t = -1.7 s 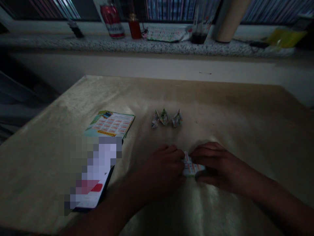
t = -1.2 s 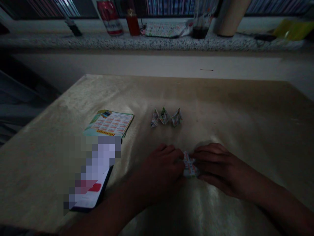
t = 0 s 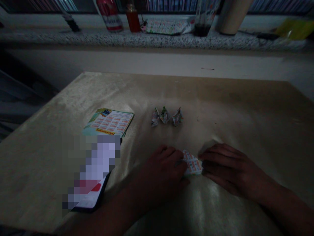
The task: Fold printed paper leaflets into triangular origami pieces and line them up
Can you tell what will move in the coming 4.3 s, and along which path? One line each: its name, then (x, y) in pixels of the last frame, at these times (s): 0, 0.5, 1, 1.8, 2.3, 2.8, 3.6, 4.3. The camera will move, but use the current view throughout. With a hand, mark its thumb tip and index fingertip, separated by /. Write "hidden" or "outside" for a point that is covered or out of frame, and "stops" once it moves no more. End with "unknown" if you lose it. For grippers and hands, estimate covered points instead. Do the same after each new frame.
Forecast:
partly folded triangular printed leaflet: (191, 164) (191, 164) (188, 163) (188, 165) (188, 162) (187, 161) (188, 165) (197, 157)
left hand: (186, 177)/(186, 169) (184, 173)/(186, 172) (181, 172)/(182, 174) (177, 163)/(172, 165) (179, 162)/(171, 165) (186, 167)/(173, 165) (171, 167)/(174, 156) (191, 162)/(188, 165)
right hand: (206, 173)/(201, 168) (203, 173)/(199, 168) (203, 171)/(197, 170) (198, 159)/(203, 166) (190, 164)/(199, 165) (191, 163)/(199, 166) (202, 163)/(195, 153) (194, 162)/(196, 161)

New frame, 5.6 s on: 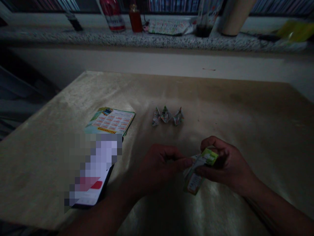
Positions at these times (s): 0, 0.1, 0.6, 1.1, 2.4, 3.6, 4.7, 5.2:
partly folded triangular printed leaflet: (199, 167) (200, 166) (198, 170) (192, 165) (199, 155) (210, 154) (206, 158) (207, 156)
left hand: (194, 163)/(190, 171) (193, 161)/(192, 164) (196, 164)/(194, 169) (194, 163)/(193, 165) (193, 164)/(183, 143) (189, 155)/(188, 154) (192, 161)/(180, 176) (196, 167)/(188, 176)
right hand: (196, 171)/(203, 154) (196, 170)/(204, 154) (192, 181)/(198, 156) (193, 171)/(197, 164) (197, 162)/(200, 167) (199, 158)/(198, 157) (200, 166)/(200, 171) (200, 166)/(201, 170)

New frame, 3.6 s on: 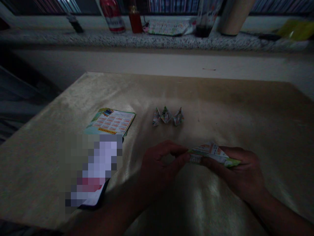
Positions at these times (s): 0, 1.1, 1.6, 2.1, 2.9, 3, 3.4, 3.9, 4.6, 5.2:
partly folded triangular printed leaflet: (210, 155) (206, 158) (207, 156) (206, 158) (189, 156) (189, 156) (184, 155) (185, 157) (187, 162) (189, 164)
left hand: (188, 155)/(188, 154) (191, 161)/(180, 176) (195, 168)/(188, 177) (197, 169)/(186, 181) (192, 161)/(194, 162) (194, 162)/(193, 159) (191, 160)/(190, 163) (191, 160)/(188, 167) (195, 167)/(193, 174) (197, 169)/(196, 174)
right hand: (199, 158)/(198, 157) (200, 167)/(200, 171) (200, 166)/(201, 171) (198, 170)/(198, 169) (203, 160)/(201, 169) (202, 162)/(201, 172) (203, 159)/(203, 155) (202, 161)/(199, 156) (202, 164)/(203, 176) (201, 164)/(217, 182)

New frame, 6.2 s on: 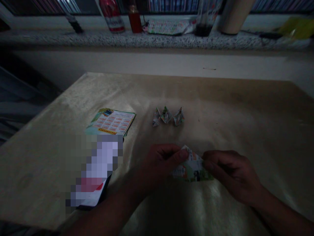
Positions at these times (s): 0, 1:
partly folded triangular printed leaflet: (190, 167) (198, 170)
left hand: (189, 152)/(192, 158) (185, 164)/(189, 143)
right hand: (203, 162)/(218, 179) (202, 163)/(202, 169)

